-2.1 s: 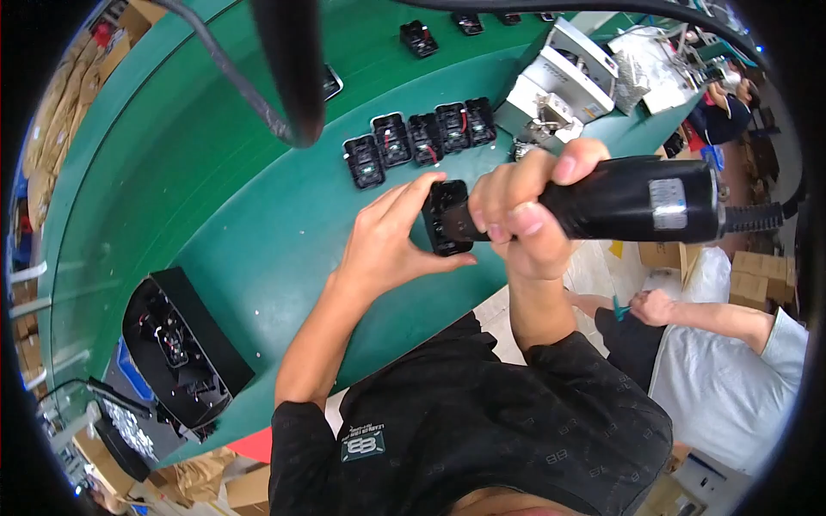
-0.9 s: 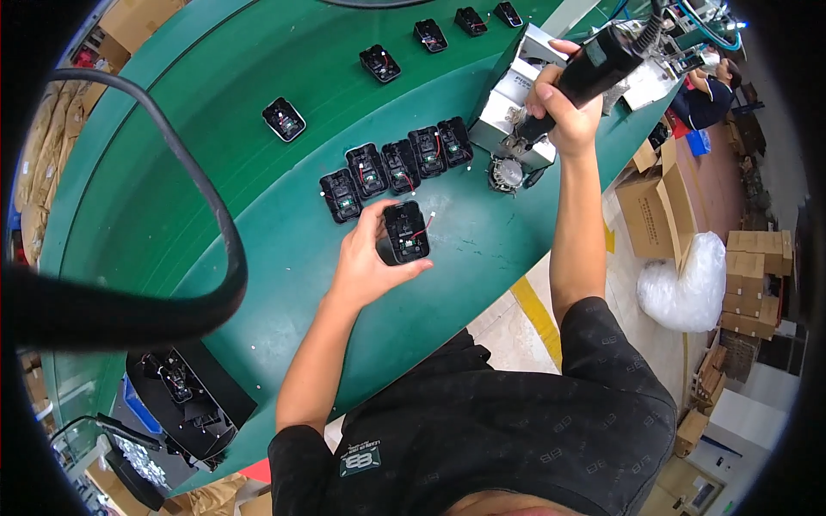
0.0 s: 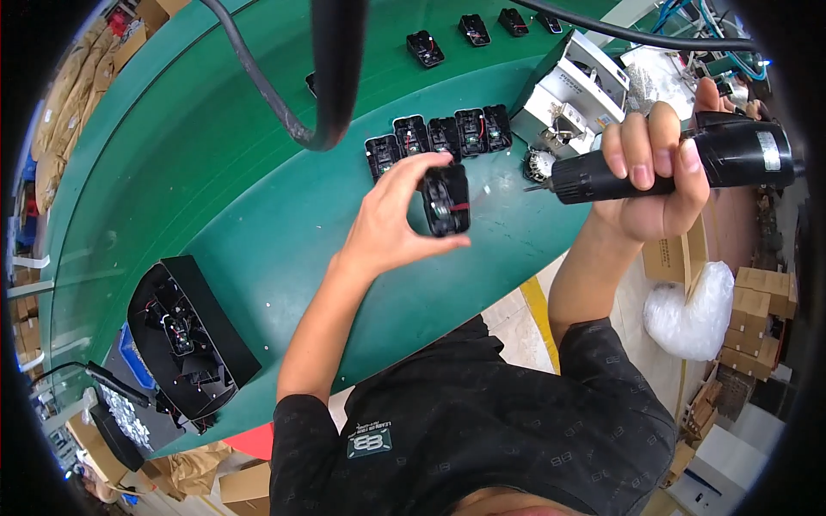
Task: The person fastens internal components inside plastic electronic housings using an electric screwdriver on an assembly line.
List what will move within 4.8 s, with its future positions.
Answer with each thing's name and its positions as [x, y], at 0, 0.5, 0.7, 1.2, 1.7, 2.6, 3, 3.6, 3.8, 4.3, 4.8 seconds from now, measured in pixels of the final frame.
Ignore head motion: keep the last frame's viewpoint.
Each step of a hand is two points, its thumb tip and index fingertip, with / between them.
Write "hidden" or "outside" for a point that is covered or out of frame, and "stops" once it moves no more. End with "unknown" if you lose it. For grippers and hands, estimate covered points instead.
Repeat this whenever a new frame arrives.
black electric screwdriver: [671, 161] [648, 153] [638, 150] [650, 166] [623, 182] [608, 175] [606, 184] [601, 190] [596, 191] [596, 181] [624, 189]
black plastic housing with wires: [447, 200] [482, 253] [483, 252] [472, 248] [453, 206] [453, 202] [452, 200] [452, 199] [453, 199] [156, 331] hidden
left hand: [464, 235]/[438, 153] [478, 289]/[501, 210] [479, 289]/[500, 208] [471, 288]/[486, 208] [466, 247]/[456, 154] [469, 247]/[452, 152] [469, 243]/[447, 154] [478, 237]/[442, 159] [478, 239]/[440, 159] [178, 332]/[129, 324] [205, 253]/[159, 220]

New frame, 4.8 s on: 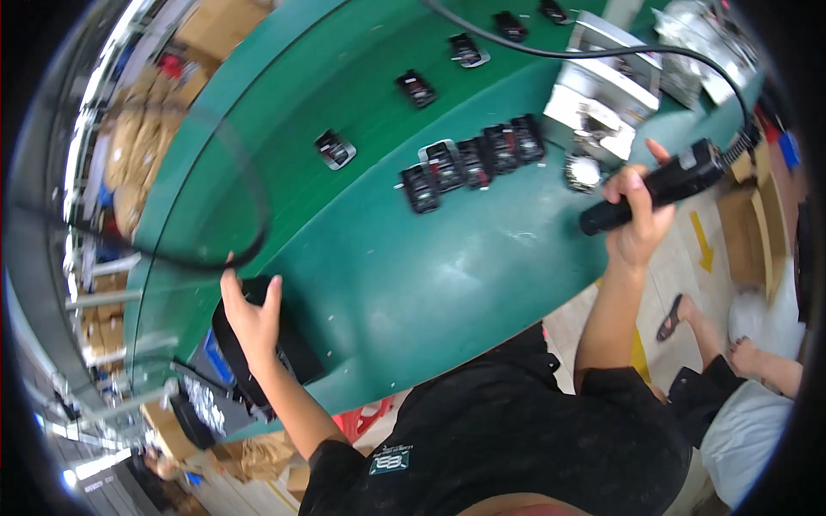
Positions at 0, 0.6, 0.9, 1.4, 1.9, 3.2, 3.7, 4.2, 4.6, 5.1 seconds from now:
black electric screwdriver: [656, 187] [675, 113] [651, 90] [625, 63] [646, 99] [556, 187] [607, 180] [661, 104] [641, 78] [612, 61]
black plastic housing with wires: [334, 150] [326, 153] [313, 160] [364, 186] [462, 217] [472, 216] [491, 238] [492, 234] [491, 235] [475, 226]
left hand: [273, 280]/[231, 257] [339, 173]/[301, 143] [327, 172]/[294, 150] [392, 216]/[338, 166] [477, 251]/[450, 175] [485, 250]/[461, 176] [499, 271]/[487, 206] [500, 269]/[489, 206] [499, 271]/[485, 205] [486, 265]/[470, 190]
right hand: [632, 174]/[647, 142] [640, 91]/[669, 61] [595, 84]/[621, 43] [592, 56]/[600, 24] [634, 72]/[632, 15] [479, 189]/[526, 152] [560, 184]/[590, 102] [618, 80]/[659, 49] [604, 86]/[605, 90] [579, 48]/[592, 28]

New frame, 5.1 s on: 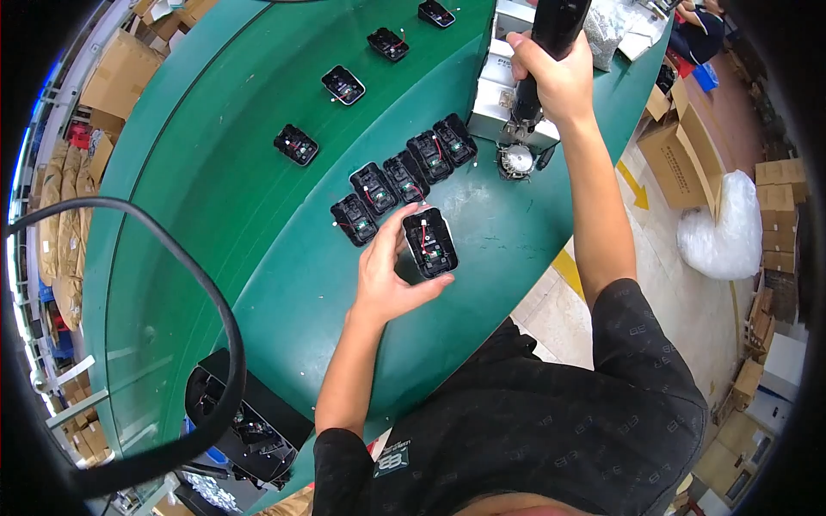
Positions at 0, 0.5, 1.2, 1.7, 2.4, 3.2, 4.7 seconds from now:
black electric screwdriver: [549, 45] [600, 71] [567, 178] [564, 177] [562, 179] [560, 203] [586, 228]
black plastic housing with wires: [430, 243] [427, 235] hidden hidden [408, 227] hidden [448, 292]
right hand: [513, 36]/[524, 13] [551, 60]/[554, 72] [561, 168]/[565, 77] [565, 167]/[571, 79] [541, 172]/[560, 78] [531, 202]/[574, 105] [617, 230]/[651, 143]

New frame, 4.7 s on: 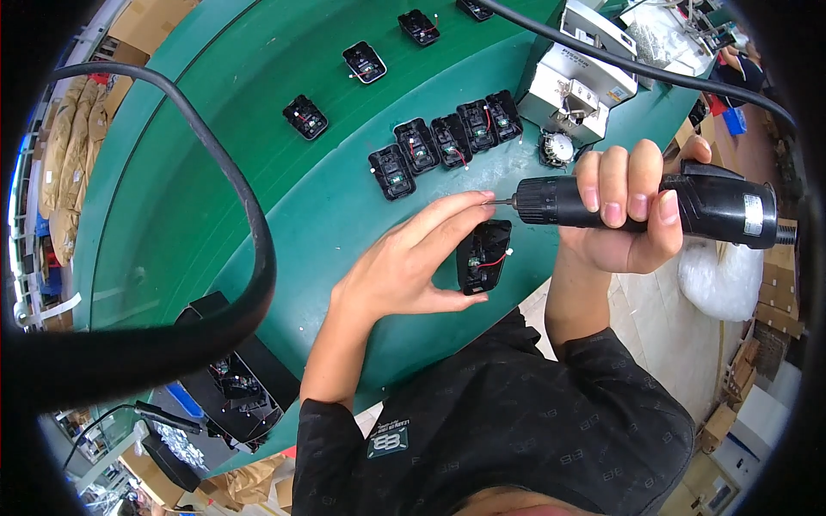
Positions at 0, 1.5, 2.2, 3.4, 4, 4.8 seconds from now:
black electric screwdriver: [645, 205] [650, 191] [647, 188] [661, 194] [658, 198] [656, 210]
black plastic housing with wires: [484, 257] [487, 255] [490, 259] [484, 274] stops
left hand: [480, 295]/[493, 212] [474, 289]/[496, 214] [476, 292]/[500, 215] [470, 303]/[493, 232] [478, 306]/[502, 232] [474, 306]/[499, 230]
right hand: [672, 212]/[707, 144] [683, 187]/[703, 113] [681, 191]/[692, 113] [708, 214]/[733, 112] [699, 213]/[725, 107] [683, 248]/[738, 134]

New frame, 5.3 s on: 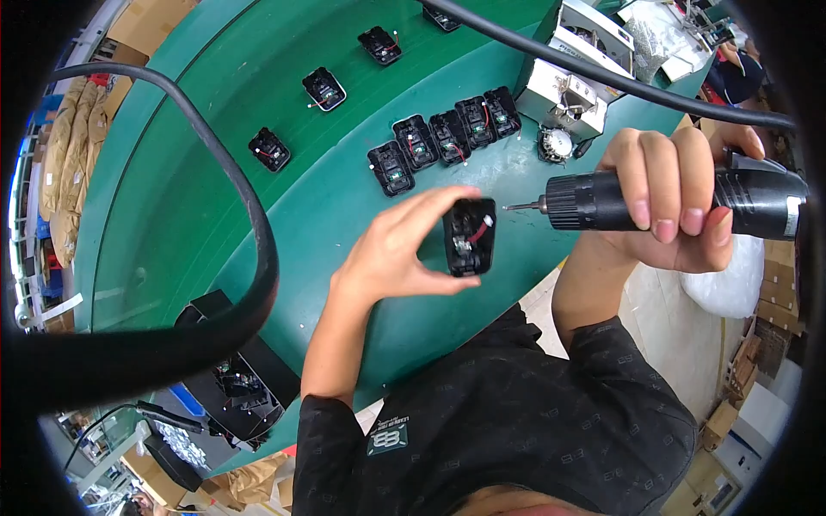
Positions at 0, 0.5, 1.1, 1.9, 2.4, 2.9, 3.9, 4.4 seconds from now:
black electric screwdriver: [674, 203] [631, 202] [628, 204] [632, 222] [691, 144] [649, 75] [609, 50] [690, 151]
black plastic housing with wires: [470, 236] [450, 204] [450, 204] [342, 302] [199, 354] [203, 356] [218, 365] [218, 365]
black plastic housing with wires: [268, 150] [268, 150] [268, 150] [268, 150] [268, 150] [268, 150] [253, 178] [472, 224]
left hand: [470, 280]/[476, 196] [468, 246]/[436, 155] [476, 240]/[436, 156] [368, 291]/[312, 249] [211, 363]/[181, 360] [250, 232]/[189, 212] [276, 192]/[228, 166] [475, 260]/[472, 177]
right hand: [721, 247]/[766, 149] [647, 207]/[676, 101] [621, 213]/[661, 134] [638, 240]/[642, 104] [676, 122]/[694, 99] [608, 58]/[633, 38] [582, 36]/[588, 15] [719, 154]/[715, 62]

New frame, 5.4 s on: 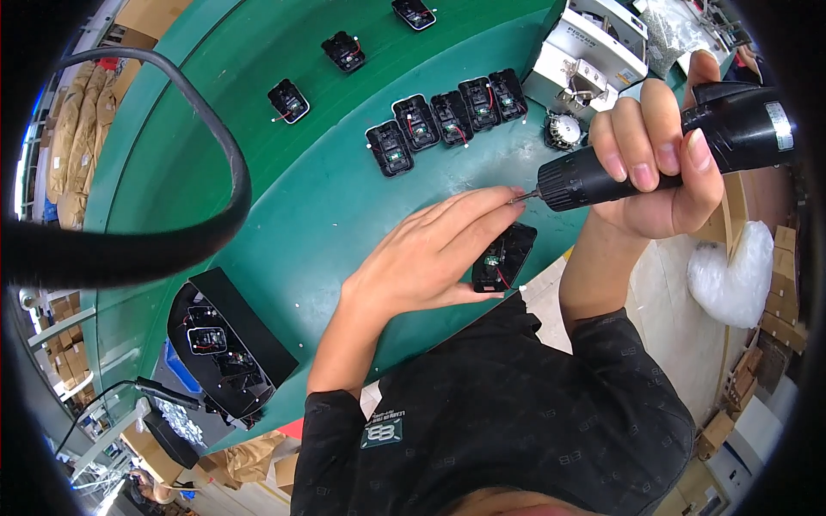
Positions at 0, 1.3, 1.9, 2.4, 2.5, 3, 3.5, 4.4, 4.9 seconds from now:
black electric screwdriver: [671, 151] [673, 214] [638, 198] [619, 203] [616, 192] [584, 151] [677, 83] [621, 33] [688, 135]
black plastic housing with wires: [503, 258] [485, 222] [482, 220] [479, 218] [478, 214] [482, 218] [469, 192] [472, 199] [443, 175]
left hand: [498, 288]/[521, 208] [483, 266]/[496, 174] unknown
right hand: [702, 159]/[691, 45] [703, 256]/[747, 136] [602, 219]/[638, 74] [548, 227]/[600, 158] [533, 219]/[584, 151] [523, 178]/[540, 87] [637, 56]/[671, 36] [592, 19]/outside [712, 118]/[712, 36]

